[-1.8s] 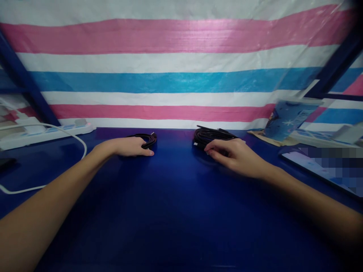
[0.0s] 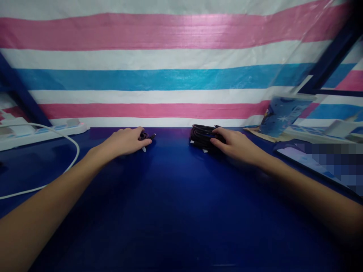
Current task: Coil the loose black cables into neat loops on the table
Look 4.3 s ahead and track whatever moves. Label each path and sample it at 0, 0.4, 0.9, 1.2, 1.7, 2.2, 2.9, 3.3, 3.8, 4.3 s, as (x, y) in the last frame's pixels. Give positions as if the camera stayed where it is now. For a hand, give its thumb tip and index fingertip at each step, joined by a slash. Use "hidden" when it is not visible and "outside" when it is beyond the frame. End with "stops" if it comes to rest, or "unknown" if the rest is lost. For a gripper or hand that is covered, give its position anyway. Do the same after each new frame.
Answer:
black HDMI cable: (142, 138) (141, 139) (143, 138) (143, 137) (143, 139) (133, 142) (131, 142) (127, 142) stops
black HDMI cable: (208, 132) (208, 132) (209, 131) (209, 131) (208, 131) (208, 132) (209, 131) (231, 113) (205, 137) (193, 146)
left hand: (153, 139)/(144, 135) (150, 140)/(146, 130) (148, 148)/(141, 145) (143, 145)/(142, 144) (151, 143)/(139, 148) (145, 140)/(139, 132) (127, 134)/(127, 132) (145, 126)/(145, 129) (178, 116)/(187, 125) (171, 144)/(170, 144)
right hand: (212, 138)/(211, 137) (211, 140)/(211, 140) (211, 141)/(211, 141) (211, 141)/(210, 141) (211, 141)/(210, 141) (212, 141)/(212, 141) (212, 138)/(210, 136) (247, 103)/(239, 105) (189, 183)/(192, 181) (218, 129)/(216, 120)

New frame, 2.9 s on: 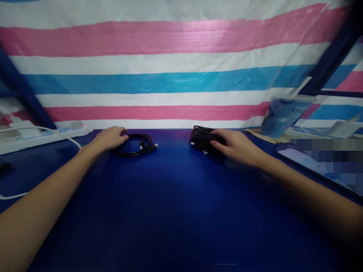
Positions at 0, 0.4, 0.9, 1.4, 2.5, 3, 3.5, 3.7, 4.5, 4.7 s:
black HDMI cable: (208, 133) (228, 116) (204, 140) (192, 148) (195, 142) (195, 143) (194, 144) (194, 144) (195, 144) (189, 142)
left hand: (128, 137)/(128, 134) (146, 129)/(145, 132) (176, 120)/(186, 128) (171, 146)/(170, 146) (200, 161)/(200, 152) (182, 150)/(186, 149) (182, 141)/(180, 147) (184, 143)/(184, 142) (174, 127)/(177, 131) (169, 135)/(175, 139)
right hand: (211, 140)/(209, 138) (242, 107)/(236, 108) (188, 185)/(192, 183) (216, 131)/(215, 122) (213, 154)/(197, 147) (204, 146)/(206, 131) (197, 146)/(196, 153) (200, 146)/(194, 148) (189, 182)/(181, 177) (183, 189)/(165, 173)

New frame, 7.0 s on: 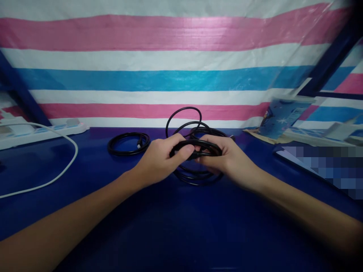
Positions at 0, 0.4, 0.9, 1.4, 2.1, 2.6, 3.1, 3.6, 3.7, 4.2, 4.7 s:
black HDMI cable: (196, 153) (200, 149) (195, 148) (198, 152) (195, 140) (192, 139) (186, 141) (200, 161) (204, 168) (193, 156) (193, 159)
left hand: (192, 145)/(187, 151) (194, 139)/(202, 154) (202, 164)/(203, 164) (224, 180)/(205, 189) (188, 172)/(171, 176) (178, 147)/(164, 155) (169, 138)/(149, 148) (198, 184)/(175, 188) (203, 196)/(180, 196) (194, 163)/(183, 169) (196, 165)/(190, 167)
right hand: (194, 159)/(197, 156) (204, 149)/(204, 152) (203, 153)/(200, 160) (200, 157)/(197, 164) (198, 136)/(200, 114) (196, 143)/(194, 128) (194, 144)/(187, 142) (211, 161)/(210, 108) (198, 169)/(192, 143) (203, 144)/(199, 154) (192, 150)/(197, 160)

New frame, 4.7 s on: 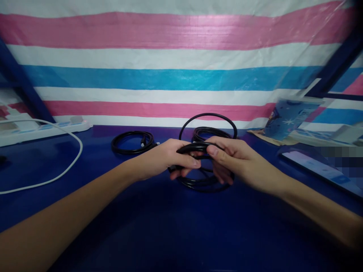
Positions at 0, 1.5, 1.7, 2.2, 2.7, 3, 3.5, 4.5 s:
black HDMI cable: (203, 159) (209, 155) (219, 145) (226, 133) (223, 134) (212, 139) (208, 145) (214, 170)
left hand: (207, 165)/(199, 166) (214, 168)/(196, 162) (207, 140)/(199, 137) (205, 136)/(199, 143) (226, 165)/(221, 159) (214, 162)/(215, 156) (208, 158)/(205, 155) (227, 165)/(218, 176)
right hand: (203, 150)/(206, 160) (205, 157)/(220, 168) (246, 120)/(256, 151) (263, 98)/(262, 133) (251, 101)/(255, 133) (242, 122)/(247, 148) (231, 129)/(236, 150) (207, 162)/(216, 174)

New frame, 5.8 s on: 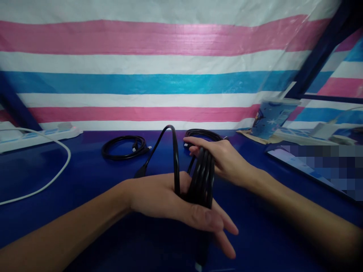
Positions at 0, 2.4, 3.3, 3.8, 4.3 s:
black HDMI cable: (200, 183) (192, 162) (192, 151) (193, 147) (194, 156)
left hand: (226, 221)/(251, 239) (194, 200)/(189, 207) (186, 186)/(199, 190) (215, 192)/(205, 192) (196, 192)/(206, 199)
right hand: (199, 155)/(183, 139) (173, 197)/(173, 213) (196, 140)/(203, 164) (212, 124)/(215, 161) (208, 132)/(208, 163)

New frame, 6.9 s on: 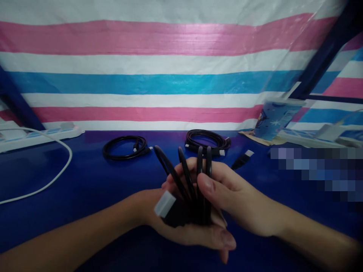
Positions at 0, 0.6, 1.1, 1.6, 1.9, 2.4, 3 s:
black HDMI cable: (193, 187) (160, 142) (186, 152) (183, 156) (190, 156) (194, 171) (182, 170)
left hand: (237, 246)/(218, 232) (181, 139)/(159, 164) unknown
right hand: (191, 172)/(172, 191) (192, 171)/(230, 199) (194, 145)/(182, 147) (185, 154)/(188, 162) (199, 149)/(200, 147) (194, 165)/(182, 154) (182, 161)/(182, 167)

